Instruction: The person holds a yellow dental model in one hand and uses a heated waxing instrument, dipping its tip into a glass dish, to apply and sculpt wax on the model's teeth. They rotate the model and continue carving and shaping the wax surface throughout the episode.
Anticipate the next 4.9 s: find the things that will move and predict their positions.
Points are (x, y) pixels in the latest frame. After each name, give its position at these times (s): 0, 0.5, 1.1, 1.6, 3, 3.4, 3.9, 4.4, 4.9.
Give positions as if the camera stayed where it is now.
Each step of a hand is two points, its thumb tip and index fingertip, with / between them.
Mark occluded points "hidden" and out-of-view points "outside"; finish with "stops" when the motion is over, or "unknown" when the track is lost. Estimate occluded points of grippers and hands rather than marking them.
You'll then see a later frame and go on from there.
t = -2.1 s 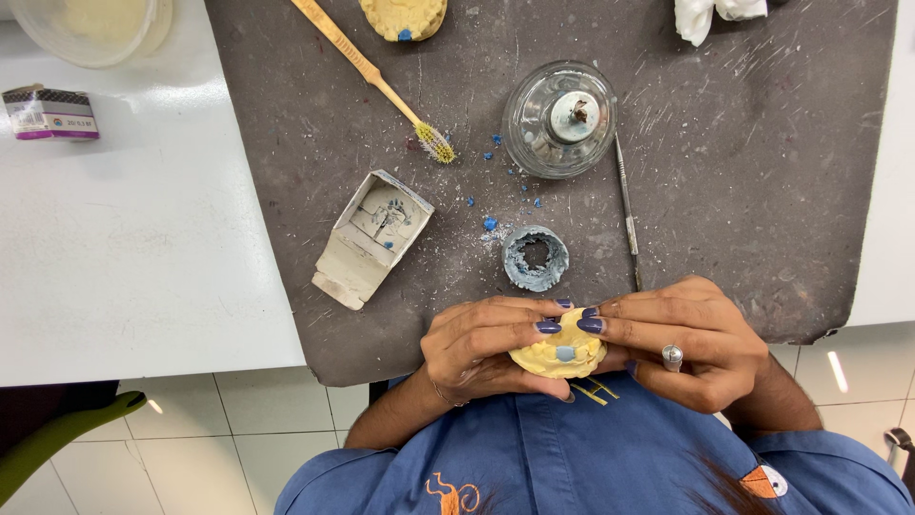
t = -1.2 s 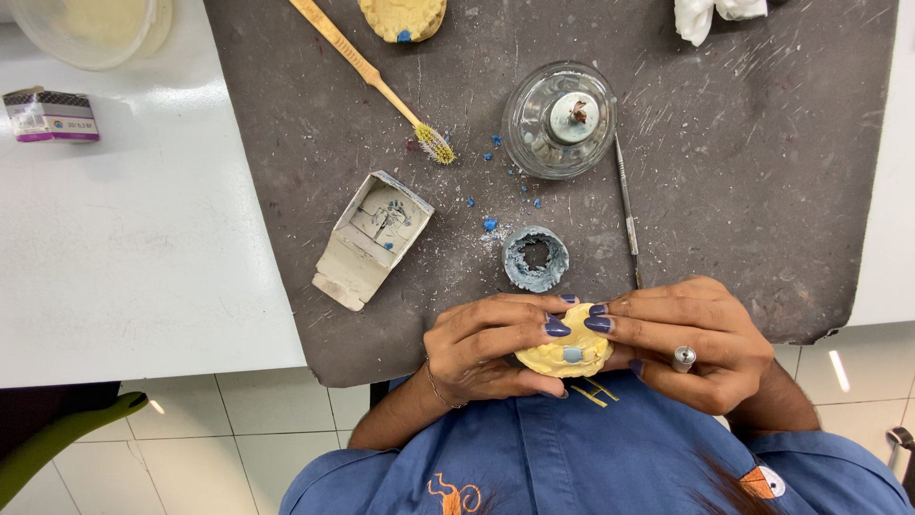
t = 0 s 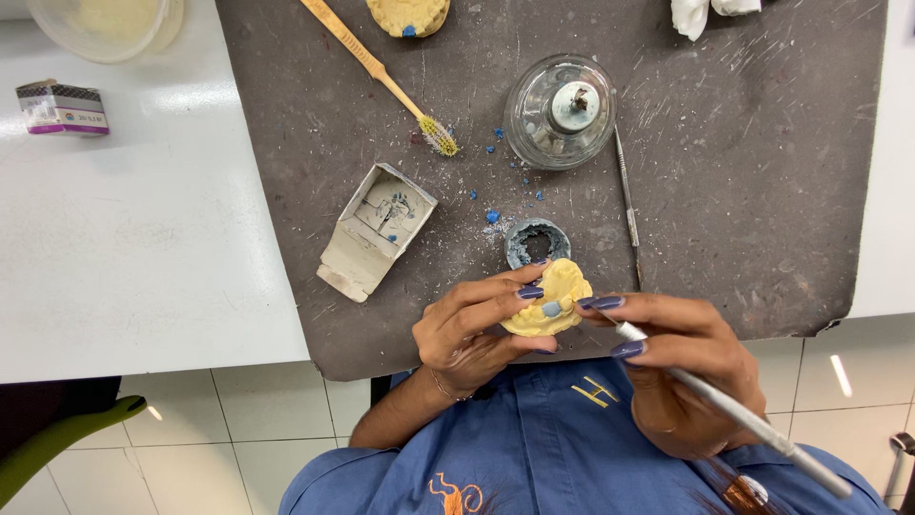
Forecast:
yellow dental model with pale blue wax: (552, 300) (556, 294) (545, 292) (547, 286) (551, 285) (541, 288) (536, 289) (544, 279) (549, 278)
silver-handled wax carving knife: (722, 402) (692, 417) (665, 425) (674, 416) (684, 417) (706, 422) (687, 423) (678, 414) (685, 415)
left hand: (556, 349)/(524, 301) (563, 337)/(534, 292) (544, 331)/(510, 287) (548, 327)/(513, 293) (553, 329)/(522, 297) (512, 315)/(510, 268) (507, 312)/(504, 268) (539, 326)/(513, 287) (547, 325)/(520, 292)
right hand: (625, 343)/(642, 333) (602, 372)/(628, 350) (584, 375)/(606, 350) (584, 369)/(614, 340) (587, 361)/(615, 338) (643, 378)/(692, 369) (607, 377)/(653, 364) (586, 361)/(614, 343) (584, 355)/(615, 337)

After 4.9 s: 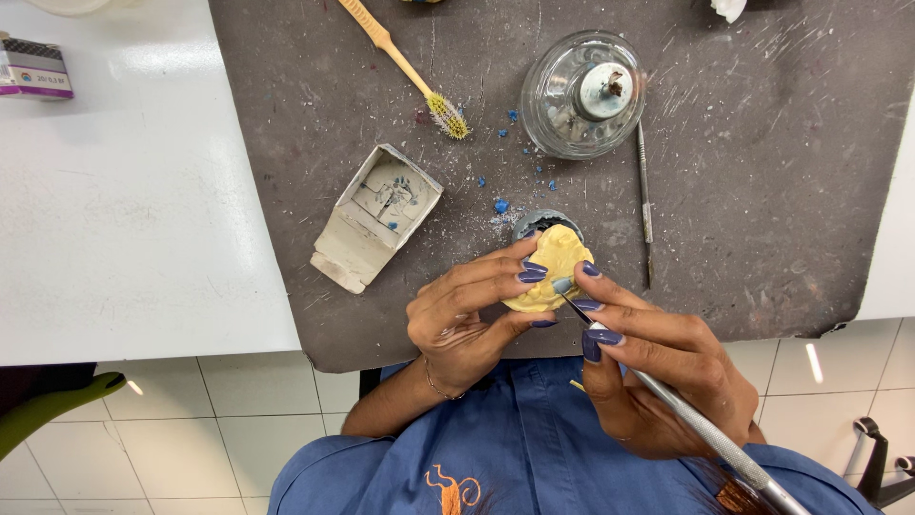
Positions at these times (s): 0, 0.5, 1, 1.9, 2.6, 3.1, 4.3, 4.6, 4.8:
yellow dental model with pale blue wax: (553, 270) (552, 269) (554, 268) (552, 266) (535, 265) (528, 273) (550, 299) stops
silver-handled wax carving knife: (689, 416) (689, 414) (691, 413) (692, 414) (700, 403) (735, 410) (723, 405) (719, 406) (712, 402)
left hand: (548, 318)/(523, 284) (549, 317)/(523, 283) (548, 316)/(523, 283) (551, 316)/(523, 284) (521, 297)/(515, 237) (551, 306)/(504, 223) (532, 335)/(560, 251) stops
right hand: (587, 351)/(621, 335) (587, 350)/(623, 333) (590, 355)/(628, 332) (588, 354)/(626, 338) (598, 335)/(625, 323) (608, 341)/(636, 328) (618, 381)/(645, 356) (627, 388)/(643, 355) (623, 386)/(639, 353)

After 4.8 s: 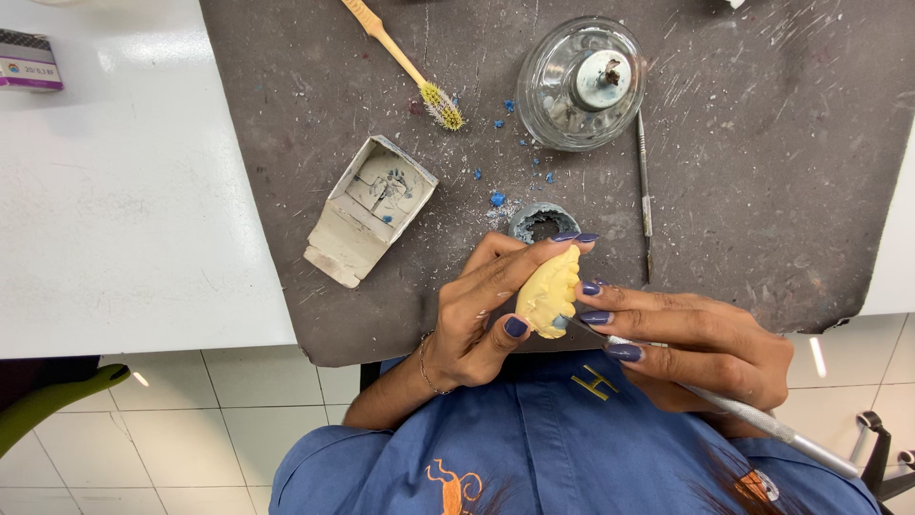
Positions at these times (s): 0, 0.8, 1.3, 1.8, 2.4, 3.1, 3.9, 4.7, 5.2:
yellow dental model with pale blue wax: (549, 293) (549, 295) (546, 281) (548, 285) (554, 302) (557, 307) stops
silver-handled wax carving knife: (711, 398) (811, 371) (755, 425) (713, 432) (749, 381) (742, 424) (733, 431) stops
left hand: (527, 329)/(559, 244) (523, 330)/(554, 243) (539, 324)/(541, 238) (540, 326)/(542, 241) (544, 341)/(554, 262) (550, 348)/(557, 273) (555, 354)/(564, 281) stops
right hand: (622, 382)/(637, 348) (751, 327)/(785, 325) (661, 363)/(632, 315) (624, 350)/(629, 337) (637, 362)/(654, 347) (672, 410)/(657, 376) (683, 425)/(649, 376) (672, 417)/(651, 372) (672, 419)/(646, 377)

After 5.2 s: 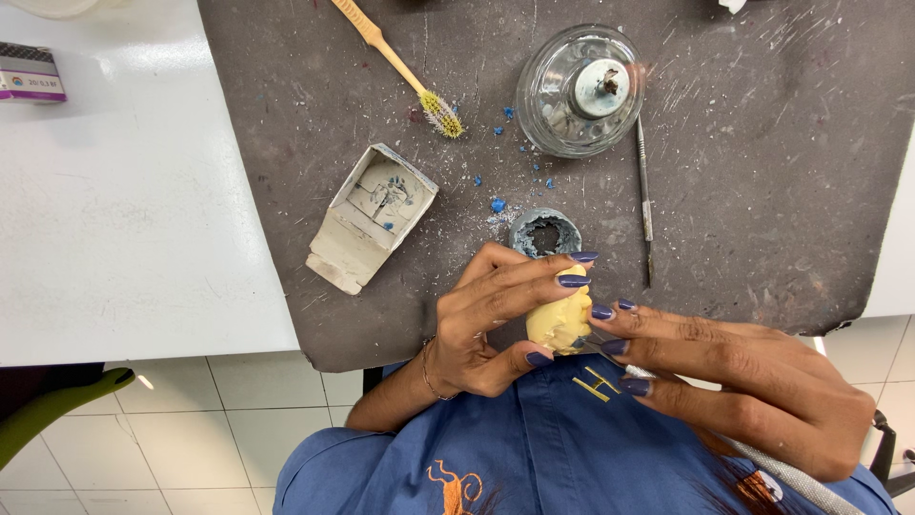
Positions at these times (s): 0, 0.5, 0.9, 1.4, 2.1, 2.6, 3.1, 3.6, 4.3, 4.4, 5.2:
yellow dental model with pale blue wax: (560, 315) (561, 316) (561, 316) (562, 316) (551, 304) (541, 296) (534, 284) (535, 282) (532, 278) (532, 278) (559, 301)
silver-handled wax carving knife: (731, 439) (732, 442) (732, 442) (732, 442) (770, 397) (752, 415) (715, 422) (714, 421) (707, 405) (707, 407) (796, 408)
left hand: (556, 358)/(566, 288) (558, 359)/(567, 287) (557, 358)/(565, 286) (555, 359)/(567, 286) (558, 352)/(530, 261) (571, 339)/(506, 276) (568, 321)/(498, 291) (568, 314)/(499, 293) (566, 311)/(498, 280) (565, 312)/(497, 281) (566, 333)/(528, 276)
right hand: (674, 423)/(648, 381) (674, 427)/(652, 383) (672, 426)/(652, 380) (675, 427)/(652, 381) (672, 374)/(685, 349) (642, 354)/(666, 339) (595, 367)/(633, 345) (592, 360)/(628, 342) (588, 348)/(624, 332) (589, 348)/(623, 333) (776, 429)/(759, 364)

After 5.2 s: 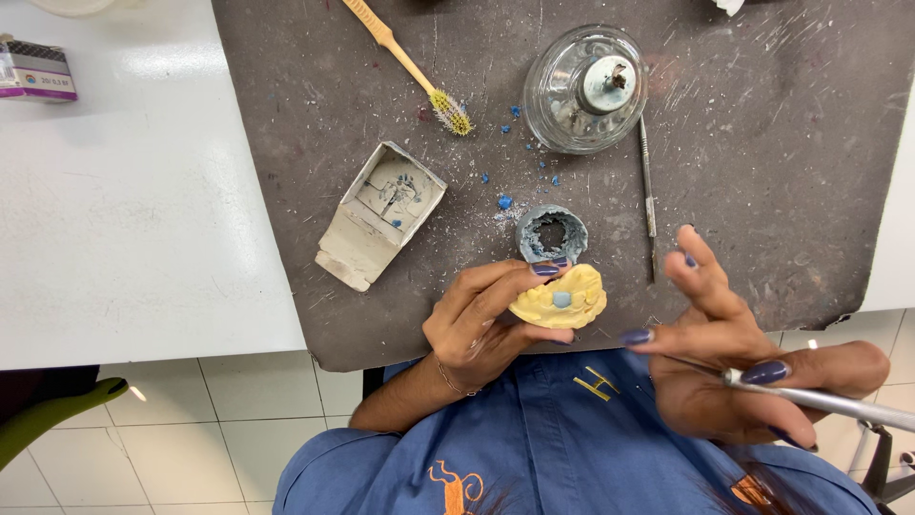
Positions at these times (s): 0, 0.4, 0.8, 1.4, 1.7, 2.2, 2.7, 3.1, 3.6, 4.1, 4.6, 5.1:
yellow dental model with pale blue wax: (563, 299) (563, 284) (560, 279) (553, 281) (554, 282) (553, 281) (553, 282) (554, 282) (554, 283) (555, 285) (555, 285) (562, 294)
silver-handled wax carving knife: (801, 398) (726, 379) (701, 395) (657, 403) (649, 407) (643, 404) (633, 401) (637, 400) (637, 398) (642, 402) (674, 398) (694, 406)
left hand: (570, 331)/(532, 274) (569, 325)/(534, 284) (567, 318)/(537, 286) (565, 319)/(533, 279) (564, 318)/(531, 280) (562, 316)/(530, 280) (564, 317)/(528, 282) (563, 319)/(528, 282) (564, 319)/(532, 284) (563, 323)/(532, 286) (565, 324)/(529, 288) (574, 332)/(538, 295)
right hand: (783, 418)/(762, 357) (637, 334)/(680, 320) (622, 347)/(662, 330) (582, 355)/(627, 340) (571, 359)/(614, 341) (564, 354)/(603, 339) (559, 355)/(589, 339) (563, 350)/(596, 339) (565, 348)/(599, 337) (565, 354)/(602, 340) (592, 353)/(631, 330) (617, 359)/(640, 338)

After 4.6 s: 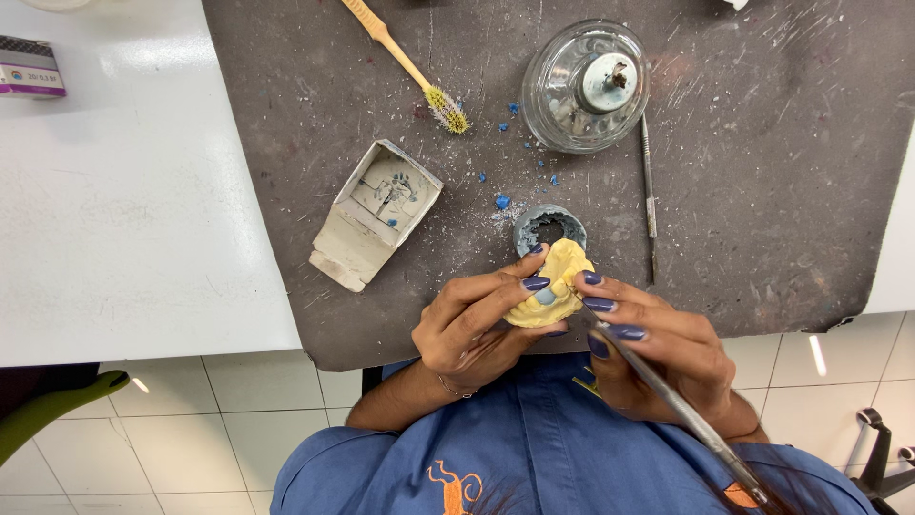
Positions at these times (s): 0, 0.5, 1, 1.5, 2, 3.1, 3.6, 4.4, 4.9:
silver-handled wax carving knife: (672, 401) (692, 409) (679, 412) (673, 416) (673, 421) (736, 398) (745, 400) (758, 365) (757, 324)
left hand: (563, 324)/(527, 288) (572, 332)/(537, 295) (570, 326)/(536, 292) (568, 326)/(535, 294) (569, 327)/(536, 294) (573, 323)/(545, 291) stops
right hand: (590, 353)/(630, 332) (615, 360)/(639, 340) (597, 365)/(624, 349) (591, 362)/(629, 347) (593, 368)/(628, 354) (652, 346)/(682, 328) (636, 353)/(660, 346) (624, 334)/(650, 326) (639, 324)/(657, 307)

